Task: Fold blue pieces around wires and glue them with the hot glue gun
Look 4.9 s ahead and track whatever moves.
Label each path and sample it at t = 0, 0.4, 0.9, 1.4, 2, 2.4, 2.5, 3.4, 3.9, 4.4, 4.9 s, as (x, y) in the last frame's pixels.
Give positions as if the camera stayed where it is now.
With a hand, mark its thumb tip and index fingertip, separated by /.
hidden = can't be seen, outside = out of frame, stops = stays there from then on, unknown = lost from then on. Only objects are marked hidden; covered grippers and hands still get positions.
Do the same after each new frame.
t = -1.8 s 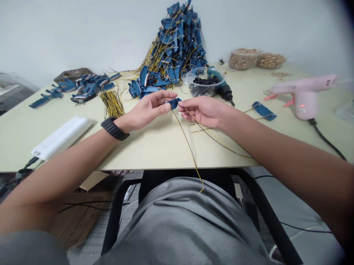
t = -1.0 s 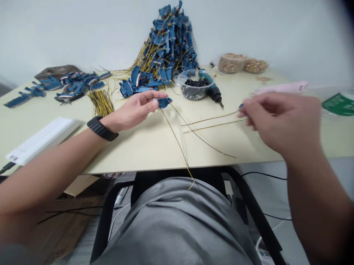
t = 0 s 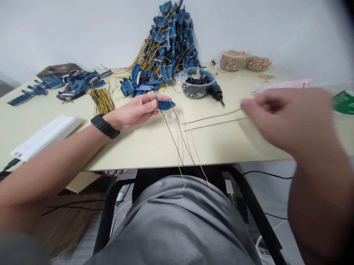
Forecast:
blue piece with yellow and black wires: (166, 105) (166, 105) (169, 107) (171, 111) (172, 113) (172, 113) (172, 113) (162, 104) stops
pink hot glue gun: (285, 85) (285, 85) (285, 85) (285, 85) (285, 85) (285, 85) (285, 85) (282, 88) (218, 69) (203, 88) (200, 88)
left hand: (162, 101)/(169, 100) (162, 100)/(171, 102) (167, 106)/(172, 103) (176, 123)/(174, 105) (175, 132)/(176, 105) (173, 134)/(176, 106) (174, 133)/(176, 106) (151, 94)/(166, 100) (154, 93)/(164, 102) (153, 91)/(162, 102) (157, 91)/(162, 103)

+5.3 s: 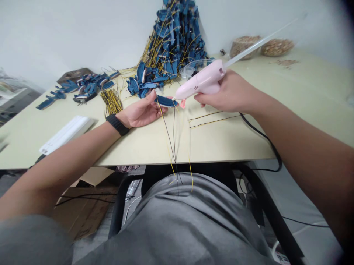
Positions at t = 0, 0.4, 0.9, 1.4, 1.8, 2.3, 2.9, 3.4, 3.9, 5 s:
pink hot glue gun: (203, 80) (204, 79) (206, 80) (206, 81) (206, 81) (206, 81) (203, 82) (204, 80) (201, 84) (216, 69)
left hand: (161, 88)/(168, 102) (161, 91)/(168, 100) (161, 90)/(171, 102) (163, 93)/(169, 101) (163, 95)/(169, 102) (159, 88)/(169, 100) (163, 92)/(168, 100) (159, 91)/(171, 100) (162, 95)/(172, 103) (165, 98)/(174, 105)
right hand: (193, 102)/(199, 100) (199, 101)/(201, 101) (201, 101)/(203, 100) (201, 101)/(204, 101) (202, 100)/(205, 102) (201, 101)/(203, 101) (200, 102)/(204, 101) (195, 104)/(201, 100) (192, 106)/(199, 101) (202, 95)/(208, 94)

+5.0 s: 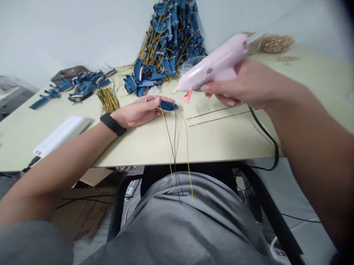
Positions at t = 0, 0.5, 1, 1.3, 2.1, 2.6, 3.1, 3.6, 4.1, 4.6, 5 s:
blue piece with yellow and black wires: (169, 106) (169, 106) (168, 105) (168, 105) (159, 93) (117, 61) (135, 70) (146, 86) (155, 93) (139, 79) (137, 70)
blue piece with yellow and black wires: hidden (265, 100) (265, 100) (265, 100) (235, 75) (161, 6) hidden hidden hidden hidden hidden
pink hot glue gun: (216, 66) (327, 52) (314, 73) (307, 78) stops
left hand: (163, 96)/(173, 103) (162, 96)/(172, 103) (164, 97)/(172, 103) (164, 97)/(172, 103) (143, 79)/(169, 87) (77, 51)/(140, 56) (110, 63)/(148, 68) (134, 77)/(153, 83) (144, 75)/(155, 90) (121, 48)/(144, 78) (123, 45)/(146, 67)
right hand: (201, 93)/(207, 92) (292, 75)/(292, 69) (295, 99)/(307, 91) (321, 109)/(327, 102) (246, 69)/(241, 73) outside unknown

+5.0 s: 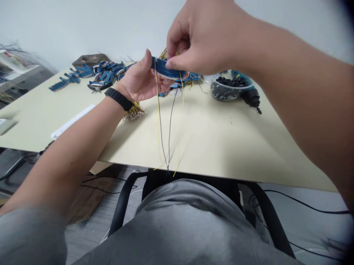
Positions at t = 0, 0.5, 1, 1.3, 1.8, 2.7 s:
blue piece with yellow and black wires: (169, 71) (178, 71) (213, 74) (254, 102) (286, 115) (285, 123)
left hand: (161, 43)/(177, 69) (183, 46)/(189, 71) (205, 38)/(200, 70) (237, 77)/(217, 88) (293, 131)/(280, 109) (289, 137)/(274, 119)
right hand: (176, 63)/(171, 65) (182, 61)/(179, 66) (223, 71)/(227, 76) (259, 100)/(264, 102) (299, 121)/(298, 122) (304, 122)/(285, 122)

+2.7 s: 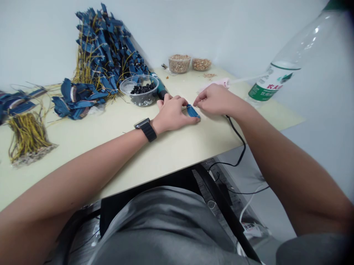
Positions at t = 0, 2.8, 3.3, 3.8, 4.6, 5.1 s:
blue piece without wires: hidden hidden hidden hidden (56, 99) (92, 104)
left hand: (198, 121)/(189, 110) (202, 120)/(191, 109) (179, 97)/(172, 91) (61, 99)/(54, 85) (69, 97)/(67, 99) (97, 104)/(93, 112)

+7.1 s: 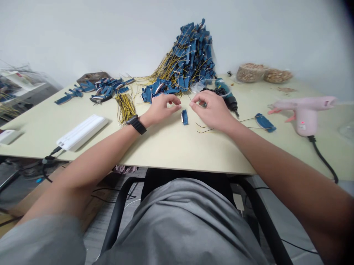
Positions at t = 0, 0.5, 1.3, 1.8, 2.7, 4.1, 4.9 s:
thin yellow and black wire: hidden hidden hidden hidden (132, 110) (134, 100) (133, 90)
left hand: (178, 107)/(179, 108) (170, 101)/(173, 100) (176, 109)/(172, 112) (137, 117)/(137, 117) (140, 109)/(141, 110) (142, 100)/(142, 98) (145, 87)/(140, 89)
right hand: (191, 105)/(192, 108) (192, 108)/(194, 110) (194, 111)/(188, 110) (194, 112)/(188, 111) (193, 113)/(188, 112) (192, 114)/(187, 113) (191, 115)/(187, 115)

